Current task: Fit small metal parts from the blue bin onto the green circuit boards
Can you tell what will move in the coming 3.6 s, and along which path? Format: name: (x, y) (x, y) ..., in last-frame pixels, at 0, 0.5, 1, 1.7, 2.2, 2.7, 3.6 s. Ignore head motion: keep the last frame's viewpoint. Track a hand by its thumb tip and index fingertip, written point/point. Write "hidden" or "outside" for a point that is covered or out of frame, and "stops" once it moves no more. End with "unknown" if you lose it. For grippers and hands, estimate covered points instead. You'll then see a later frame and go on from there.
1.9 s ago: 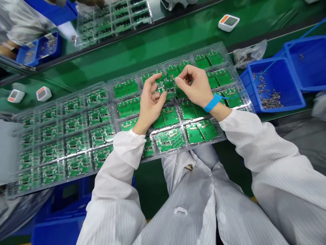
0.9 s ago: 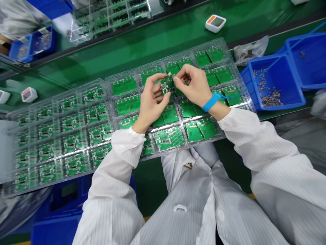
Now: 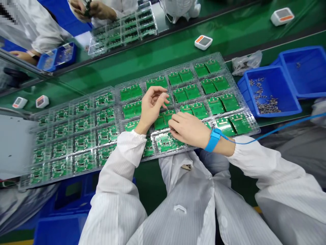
left hand: (167, 93)/(165, 91) (173, 120)/(172, 120) (157, 141)/(155, 142) (160, 144)/(153, 139) (160, 148)/(155, 136) (160, 143)/(149, 142) (162, 146)/(156, 139)
right hand: (171, 129)/(171, 129) (174, 139)/(175, 138) (174, 139)/(173, 142) (177, 138)/(178, 140) (176, 140)/(179, 141) (178, 145)/(179, 143) (182, 154)/(179, 143)

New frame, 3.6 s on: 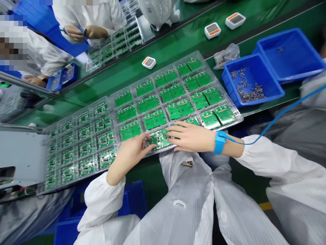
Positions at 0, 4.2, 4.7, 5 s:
green circuit board: (154, 140) hidden (139, 143) (149, 137)
right hand: (173, 149)/(169, 140) (302, 25)/(291, 43) unknown

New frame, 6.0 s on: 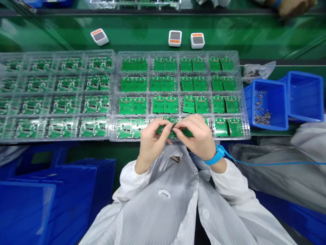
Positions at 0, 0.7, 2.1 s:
green circuit board: (166, 130) (161, 125) (172, 133)
left hand: (171, 126)/(172, 126) (167, 129)/(163, 121) (175, 135)/(181, 124)
right hand: (174, 128)/(176, 132) (174, 127)/(177, 133) (181, 130)/(184, 135)

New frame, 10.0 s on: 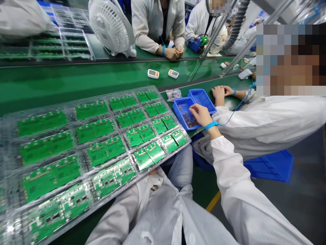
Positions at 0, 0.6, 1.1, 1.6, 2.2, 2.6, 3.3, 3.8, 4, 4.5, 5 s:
green circuit board: (143, 160) (143, 160) (143, 160) (146, 155) (143, 158) (146, 159) (143, 152) (143, 152) (143, 152) (143, 154) (143, 156)
right hand: (190, 110)/(189, 110) (173, 128)/(174, 126) (162, 138)/(161, 138) (162, 138)/(161, 138) (160, 142)/(160, 140) (160, 144)/(159, 143) (151, 159)/(145, 144) (149, 162)/(152, 156) (150, 161)/(153, 157) (150, 162)/(155, 165) (153, 149)/(156, 154)

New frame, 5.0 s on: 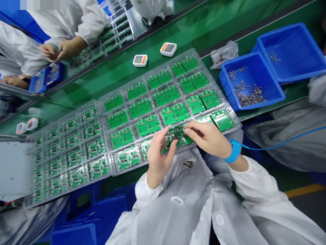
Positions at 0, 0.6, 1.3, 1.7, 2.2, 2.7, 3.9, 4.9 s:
green circuit board: (175, 135) (174, 142) (176, 143) (179, 144) (178, 144) (185, 142) (183, 139) (183, 139)
left hand: (175, 141)/(168, 127) (178, 144)/(176, 132) (179, 150)/(172, 137) (181, 152)/(173, 140) (180, 145)/(168, 134) (186, 143)/(189, 133) (187, 139)/(188, 130) (186, 139)/(188, 130)
right hand: (183, 130)/(187, 137) (183, 130)/(188, 137) (184, 136)/(187, 135) (185, 137)/(187, 136) (193, 136)/(185, 136) (197, 136)/(195, 135) (284, 62)/(276, 60) (276, 51)/(270, 54)

